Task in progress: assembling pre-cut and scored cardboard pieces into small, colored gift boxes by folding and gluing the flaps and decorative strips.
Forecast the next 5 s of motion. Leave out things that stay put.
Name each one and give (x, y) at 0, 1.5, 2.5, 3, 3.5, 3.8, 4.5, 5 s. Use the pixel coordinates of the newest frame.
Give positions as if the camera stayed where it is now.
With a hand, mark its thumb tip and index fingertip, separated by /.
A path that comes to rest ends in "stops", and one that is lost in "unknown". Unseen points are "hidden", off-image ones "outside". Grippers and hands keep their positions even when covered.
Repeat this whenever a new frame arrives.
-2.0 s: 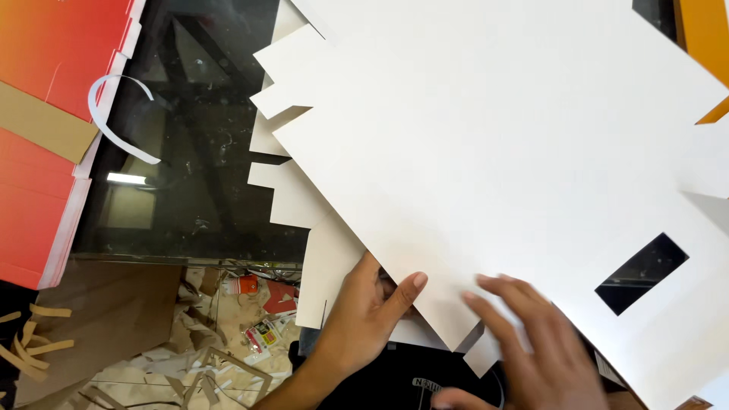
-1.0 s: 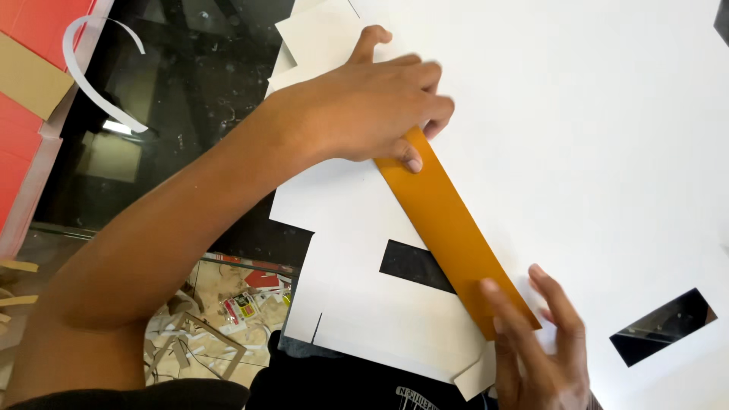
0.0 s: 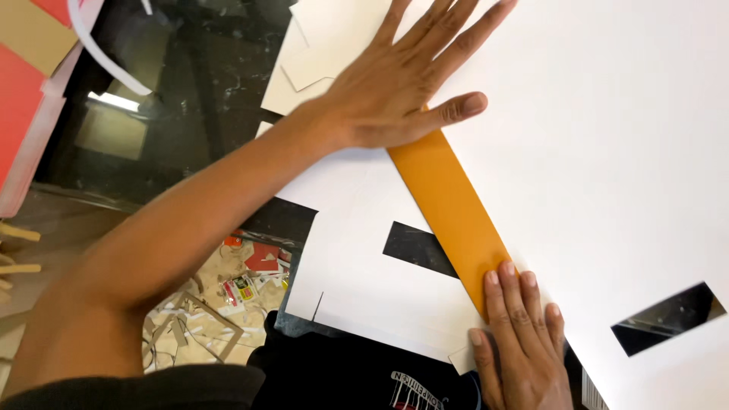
white die-cut box blank with red and orange flaps: (564, 131) (519, 124) (478, 110) (467, 101) (456, 115) (460, 117) (453, 126) (454, 133)
left hand: (502, 132)/(526, 27) (433, 323)/(432, 265) outside (631, 152)/(661, 84) (580, 16)/outside (570, 6)/outside (653, 171)/(685, 109) outside
right hand: (484, 333)/(494, 277) (699, 148)/outside (723, 144)/outside (615, 213)/(655, 162) (625, 202)/(658, 160) (581, 32)/outside (614, 231)/(672, 150) (667, 160)/(706, 104)

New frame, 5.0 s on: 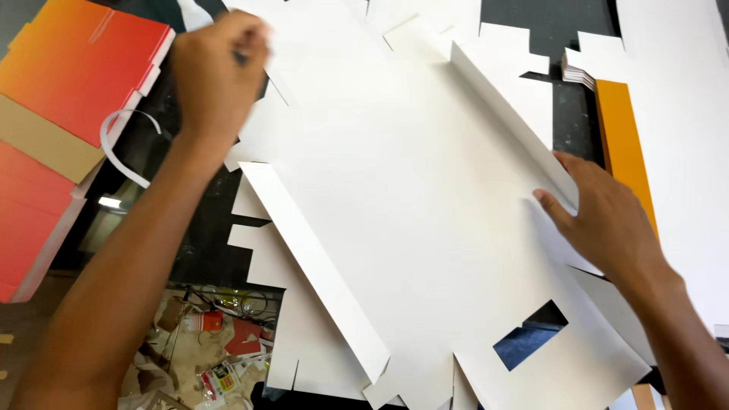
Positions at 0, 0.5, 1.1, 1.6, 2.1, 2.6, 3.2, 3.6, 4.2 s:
white die-cut box blank with red and orange flaps: (399, 194) (404, 190) (397, 173) (406, 169) (396, 170) stops
small translucent glue bottle: (196, 16) (207, 22) (339, 50) (358, 63) (374, 73) (366, 74) (379, 67) (385, 61) (385, 59)
left hand: (272, 44)/(276, 29) (215, 26)/(203, 13) (349, 49)/(351, 8) outside (392, 69)/(383, 64) (384, 72)/(369, 78) (397, 64)/(375, 70) (401, 60)/(388, 50) (401, 61)/(382, 60)
right hand: (541, 196)/(556, 158) (578, 152)/(571, 137) (538, 134)/(529, 116) (494, 142)/(489, 128) (474, 123)/(457, 84) (478, 119)/(457, 84) stops

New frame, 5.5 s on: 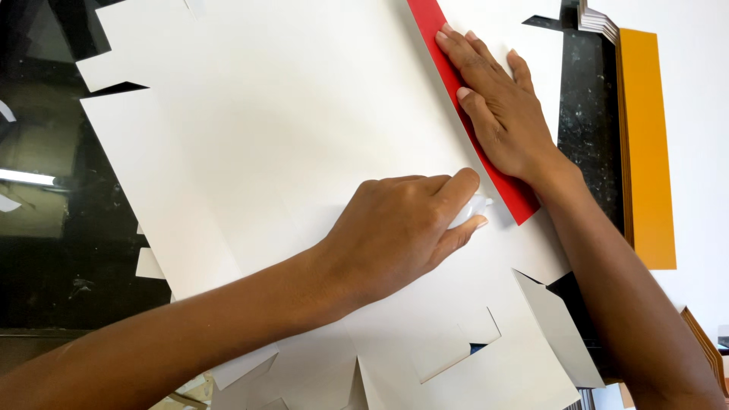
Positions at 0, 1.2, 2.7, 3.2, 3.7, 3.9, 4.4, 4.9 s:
small translucent glue bottle: (469, 211) hidden hidden hidden hidden outside stops
left hand: (476, 217)/(455, 201) outside unknown
right hand: (469, 88)/(440, 35) (455, 93)/(431, 40) (461, 96)/(447, 41) (478, 145)/(473, 90) (518, 209)/(501, 157) (519, 209)/(503, 155) stops

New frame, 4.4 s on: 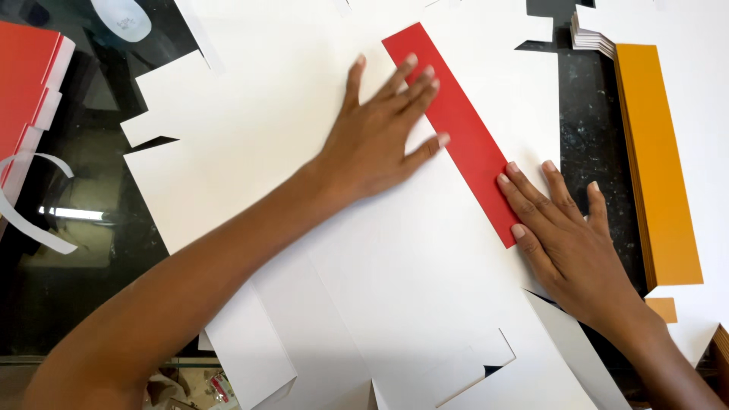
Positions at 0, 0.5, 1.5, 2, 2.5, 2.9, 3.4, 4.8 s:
white die-cut box blank with red and orange flaps: (342, 194) (346, 193) (354, 191) (361, 181) (361, 177) (359, 178) (359, 184) (448, 201)
left hand: (441, 125)/(430, 68) (423, 92)/(402, 39) (447, 82)/(427, 28) (520, 242)/(527, 179) (546, 280)/(555, 220) (542, 286)/(549, 226) (434, 111)/(413, 47) (501, 91)/(512, 73)
right hand: (520, 228)/(503, 176) (520, 227)/(503, 177) (523, 229)/(504, 178) (516, 275)/(565, 157) (516, 274)/(553, 160) (516, 275)/(553, 159) (515, 274)/(549, 163) (675, 393)/(712, 329)

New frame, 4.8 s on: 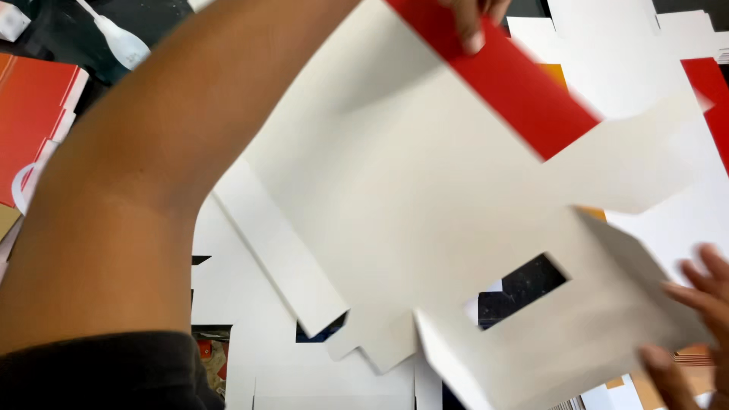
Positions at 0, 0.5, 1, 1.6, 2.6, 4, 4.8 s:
white die-cut box blank with red and orange flaps: (399, 182) (471, 131) (533, 88) (387, 184) (358, 190) (333, 186) (331, 186)
small translucent glue bottle: (125, 46) (125, 46) (125, 46) (125, 46) (125, 46) (262, 87) (287, 70)

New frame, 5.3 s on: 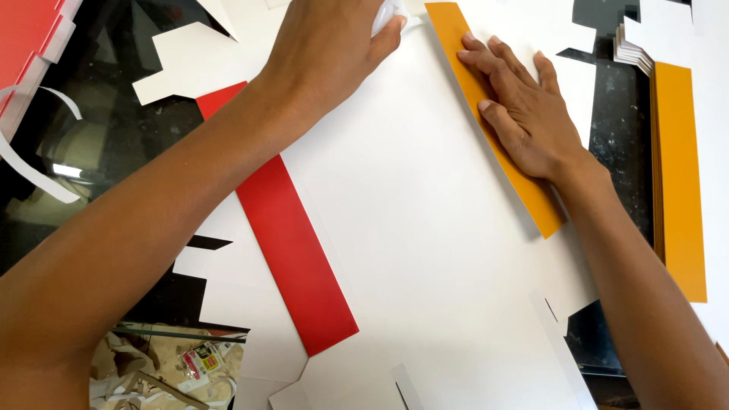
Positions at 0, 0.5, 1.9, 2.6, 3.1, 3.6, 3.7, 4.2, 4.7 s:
white die-cut box blank with red and orange flaps: (390, 173) (389, 174) (380, 162) (393, 168) (398, 166) (393, 172) (396, 172) (383, 175) (381, 173)
small translucent glue bottle: (386, 21) (402, 29) hidden outside outside outside stops
right hand: (491, 104)/(461, 56) (490, 103)/(461, 57) (495, 102)/(464, 57) (482, 99)/(451, 46) (486, 98)/(456, 46) (485, 103)/(456, 50) (483, 102)/(456, 48) (513, 167)/(491, 119) (533, 214)/(513, 161)

